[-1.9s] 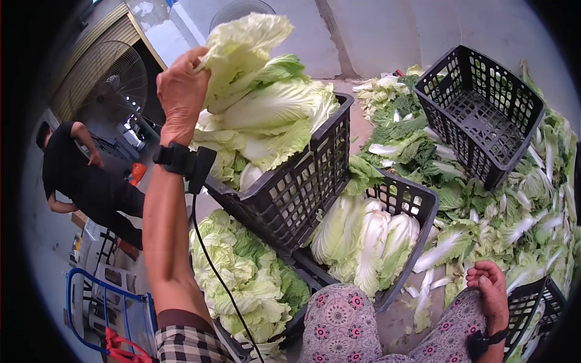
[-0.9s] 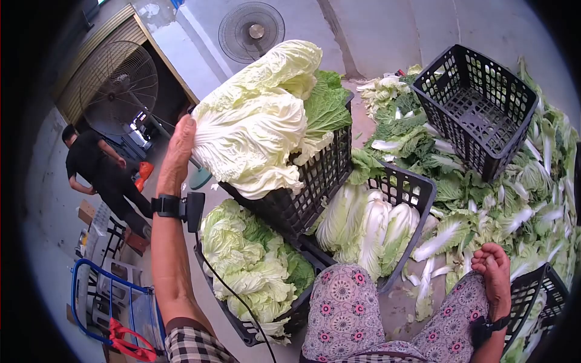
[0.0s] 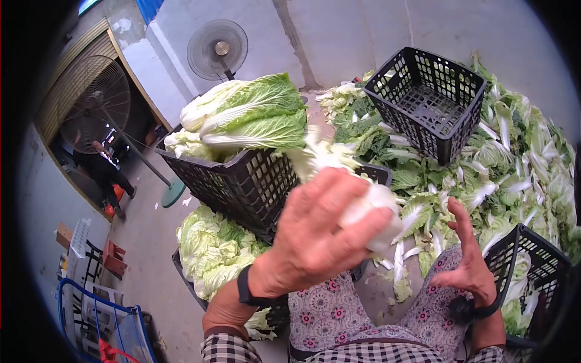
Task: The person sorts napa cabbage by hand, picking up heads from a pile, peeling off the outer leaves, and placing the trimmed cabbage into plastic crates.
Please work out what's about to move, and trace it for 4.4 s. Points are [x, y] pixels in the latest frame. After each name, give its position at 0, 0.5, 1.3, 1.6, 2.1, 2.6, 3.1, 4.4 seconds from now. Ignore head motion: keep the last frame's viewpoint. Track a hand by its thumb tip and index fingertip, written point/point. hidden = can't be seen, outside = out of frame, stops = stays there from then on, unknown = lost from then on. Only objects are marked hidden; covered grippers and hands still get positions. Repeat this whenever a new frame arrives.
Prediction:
large pale napa cabbage: [350, 191] [417, 245] [521, 226] [562, 247] [540, 270] [536, 269] [523, 269] [525, 266]
left hand: [361, 239]/[385, 209] [414, 285]/[398, 182] [401, 249]/[397, 215] [392, 247]/[392, 226] [388, 251]/[388, 232] [386, 250]/[389, 236] [383, 252]/[390, 237] [218, 140]/[200, 109]
right hand: [431, 287]/[455, 204] [422, 291]/[451, 214] [522, 264]/[541, 213] unknown

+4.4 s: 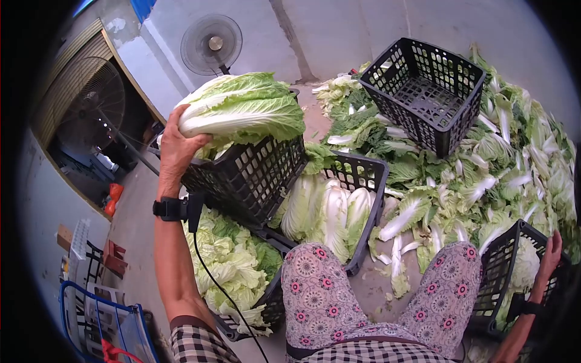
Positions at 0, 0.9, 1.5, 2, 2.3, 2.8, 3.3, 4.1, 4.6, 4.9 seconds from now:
green-leafed napa cabbage: [243, 111] [432, 236] [435, 222] [540, 256] [550, 286] [514, 301] [511, 292] hidden hidden hidden
slender light green napa cabbage: hidden [251, 109] [251, 109] [251, 109] [251, 109] [251, 109] [251, 109] [247, 108] [243, 102] [240, 61]
left hand: [207, 137]/[189, 106] [431, 272]/[418, 185] [437, 262]/[420, 212] [400, 257]/[404, 238] [400, 258]/[404, 241] [394, 260]/[400, 244] [378, 248]/[383, 231] [218, 137]/[208, 108] [215, 123]/[203, 107] [203, 82]/[182, 66]
right hand: [552, 240]/[557, 231] [432, 262]/[452, 206] [445, 255]/[448, 218] [547, 267]/[550, 257] [556, 288]/[560, 285] [516, 302]/[518, 300] [514, 248]/[516, 235] [447, 260]/[447, 241] stops

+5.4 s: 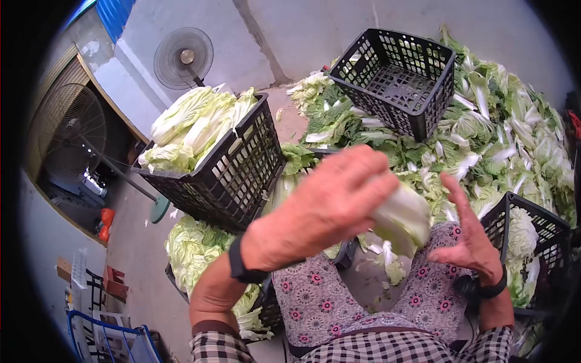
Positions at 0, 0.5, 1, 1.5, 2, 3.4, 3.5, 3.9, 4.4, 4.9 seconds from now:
slender light green napa cabbage: [395, 213] [414, 208] [405, 202] [533, 209] [533, 267] [517, 274] [517, 274] [517, 274] hidden hidden
left hand: [367, 216]/[393, 179] [406, 244]/[385, 178] [417, 229]/[394, 184] [408, 249]/[410, 226] [386, 236]/[387, 218] [158, 155]/[151, 149] [147, 148]/[137, 148] [170, 151]/[153, 150] [160, 136]/[157, 144] [163, 147]/[155, 138]
right hand: [430, 262]/[447, 180] [425, 251]/[417, 204] [423, 260]/[422, 200] [536, 228]/[535, 215] [541, 264]/[541, 262] [430, 239]/[429, 222] [426, 238]/[425, 222] [425, 226]/[424, 215] [420, 220]/[420, 212] [416, 215]/[416, 210]

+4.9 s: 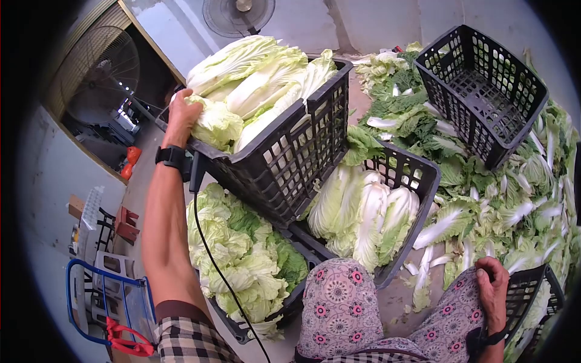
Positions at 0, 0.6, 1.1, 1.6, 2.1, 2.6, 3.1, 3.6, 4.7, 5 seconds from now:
plump pale napa cabbage: [214, 123] [214, 114] [213, 118] [174, 91] [430, 220] [441, 236] [435, 254] [477, 263] hidden [517, 341]
left hand: [197, 103]/[189, 90] [185, 89]/[193, 93] [214, 104]/[202, 89] [125, 112]/[126, 93] [386, 270]/[392, 227] [415, 281]/[422, 247] [427, 280]/[428, 247] [453, 319]/[472, 269] [452, 305]/[458, 284] [448, 303]/[456, 286]
right hand: [480, 271]/[481, 265] [482, 270]/[482, 264] [484, 271]/[484, 265] [483, 274]/[485, 262] [520, 311]/[529, 221] [521, 258]/[530, 225] [535, 258]/[539, 226] [516, 309]/[501, 256] unknown

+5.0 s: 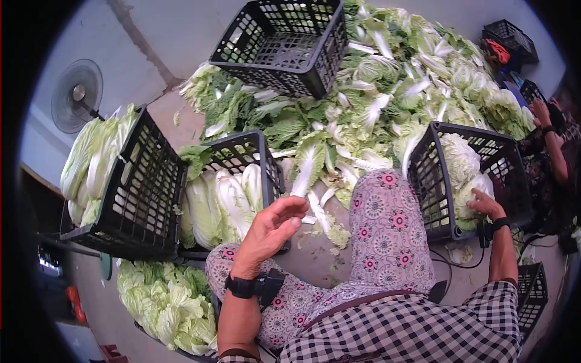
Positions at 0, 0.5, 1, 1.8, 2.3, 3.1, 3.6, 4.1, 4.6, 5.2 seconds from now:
black crate full of cabbages: [132, 191] [132, 191] [132, 191] [127, 203] [127, 203] [128, 207] [130, 206] [129, 202] [130, 201] [125, 205]
left hand: [301, 221]/[305, 203] [300, 227]/[305, 209] [236, 218]/[236, 197] [106, 208]/[96, 201] [106, 208]/[97, 203] [106, 204]/[98, 203] [102, 205]/[94, 203] [103, 209]/[95, 206] [102, 209]/[96, 211] [83, 224]/[81, 223]
right hand: [472, 201]/[481, 187] [483, 187]/[486, 179] [426, 157]/[423, 139] [365, 171]/[361, 154] [334, 167]/[331, 154] [262, 162]/[268, 145] [240, 145]/[251, 128] [221, 135]/[228, 124] [151, 175]/[157, 152] [101, 206]/[107, 169]

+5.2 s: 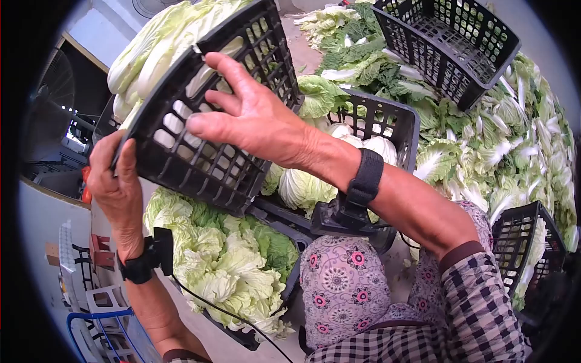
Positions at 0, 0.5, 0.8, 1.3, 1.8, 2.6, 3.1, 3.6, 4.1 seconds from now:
black crate full of cabbages: [204, 118] [193, 133] [186, 141] [195, 142] [190, 144] [191, 152] [187, 146] [193, 145] [200, 132]
loose-leafed napa cabbage: [320, 96] [320, 96] [316, 96] [311, 96] [348, 124] [347, 157] [436, 101] hidden [559, 260]
left hand: [127, 139]/[122, 135] [117, 215]/[114, 204] [116, 233]/[111, 217] [109, 247]/[103, 216] [112, 236]/[105, 213] [113, 235]/[103, 212] [114, 220]/[111, 207] [114, 207]/[107, 193] [111, 202]/[104, 188]
right hand: [186, 127]/[214, 58] [170, 223]/[175, 130] [270, 73]/[267, 67] [317, 99]/[325, 83] [377, 109]/[373, 103] [368, 156]/[379, 138] [467, 94]/[468, 49] unknown

